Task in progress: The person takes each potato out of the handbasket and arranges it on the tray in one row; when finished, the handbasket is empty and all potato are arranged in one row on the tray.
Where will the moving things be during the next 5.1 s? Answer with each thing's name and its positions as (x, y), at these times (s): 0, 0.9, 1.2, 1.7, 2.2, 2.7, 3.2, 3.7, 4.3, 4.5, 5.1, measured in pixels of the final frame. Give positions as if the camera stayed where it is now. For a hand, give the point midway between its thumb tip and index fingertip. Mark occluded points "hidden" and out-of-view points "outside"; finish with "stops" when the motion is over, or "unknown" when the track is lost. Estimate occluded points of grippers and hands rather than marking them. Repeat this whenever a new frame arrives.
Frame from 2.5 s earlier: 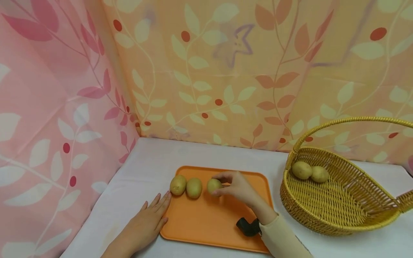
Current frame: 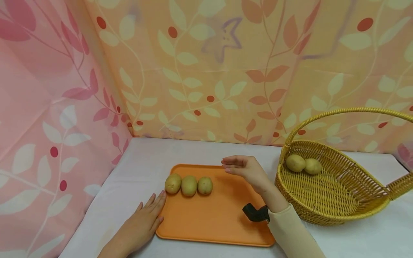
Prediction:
yellow potato: (313, 166) (313, 166) (313, 166) (313, 166) (313, 166) (313, 166) (313, 168) (312, 167) (313, 168) (314, 167) (311, 156)
right hand: (223, 166) (267, 144) (284, 143) (301, 144) (310, 150) (312, 157) (308, 164) (307, 164) (307, 166) (309, 163) (306, 152)

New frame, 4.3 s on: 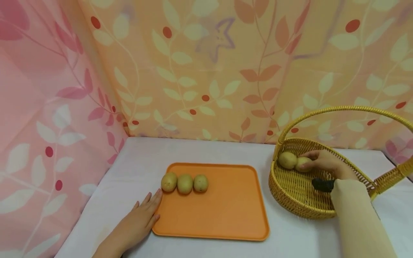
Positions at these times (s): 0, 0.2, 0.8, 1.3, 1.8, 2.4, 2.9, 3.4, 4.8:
yellow potato: (304, 164) (305, 163) (301, 152) (297, 153) (275, 154) (240, 167) (225, 182) (223, 187) (220, 185)
right hand: (300, 163) (301, 160) (298, 149) (295, 149) (273, 151) (236, 166) (220, 182) (218, 188) (222, 184)

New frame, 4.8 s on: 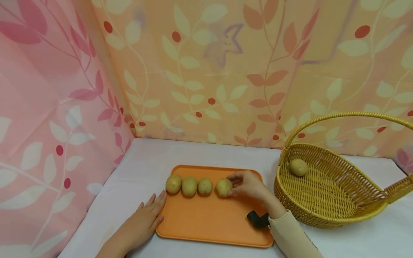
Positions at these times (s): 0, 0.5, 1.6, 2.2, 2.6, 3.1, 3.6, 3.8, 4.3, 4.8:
right hand: (226, 187) (223, 187) (223, 187) (223, 187) (227, 183) (247, 174) (277, 171) (287, 169) (301, 160) (306, 157)

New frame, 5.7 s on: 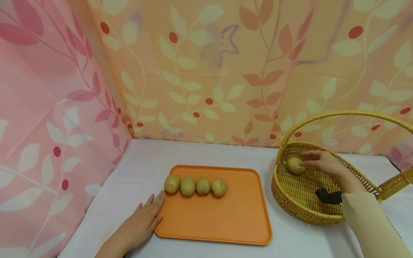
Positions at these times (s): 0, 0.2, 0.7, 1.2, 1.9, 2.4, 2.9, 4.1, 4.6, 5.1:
yellow potato: (296, 166) (295, 167) (292, 169) (289, 171) (287, 181) (287, 183) (286, 182) (280, 175) (248, 200) (237, 199)
right hand: (301, 158) (301, 162) (298, 168) (296, 169) (293, 179) (291, 180) (290, 181) (285, 173) (251, 197) (237, 198)

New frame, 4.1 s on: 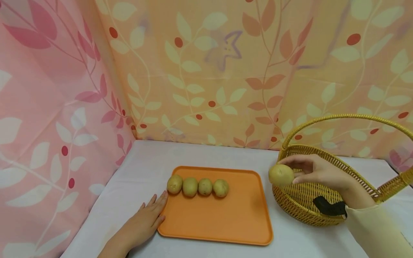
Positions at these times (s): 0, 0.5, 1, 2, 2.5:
yellow potato: (281, 176) (250, 200) (239, 200) (237, 187) (237, 187)
right hand: (286, 174) (252, 197) (239, 198) (239, 186) (238, 185)

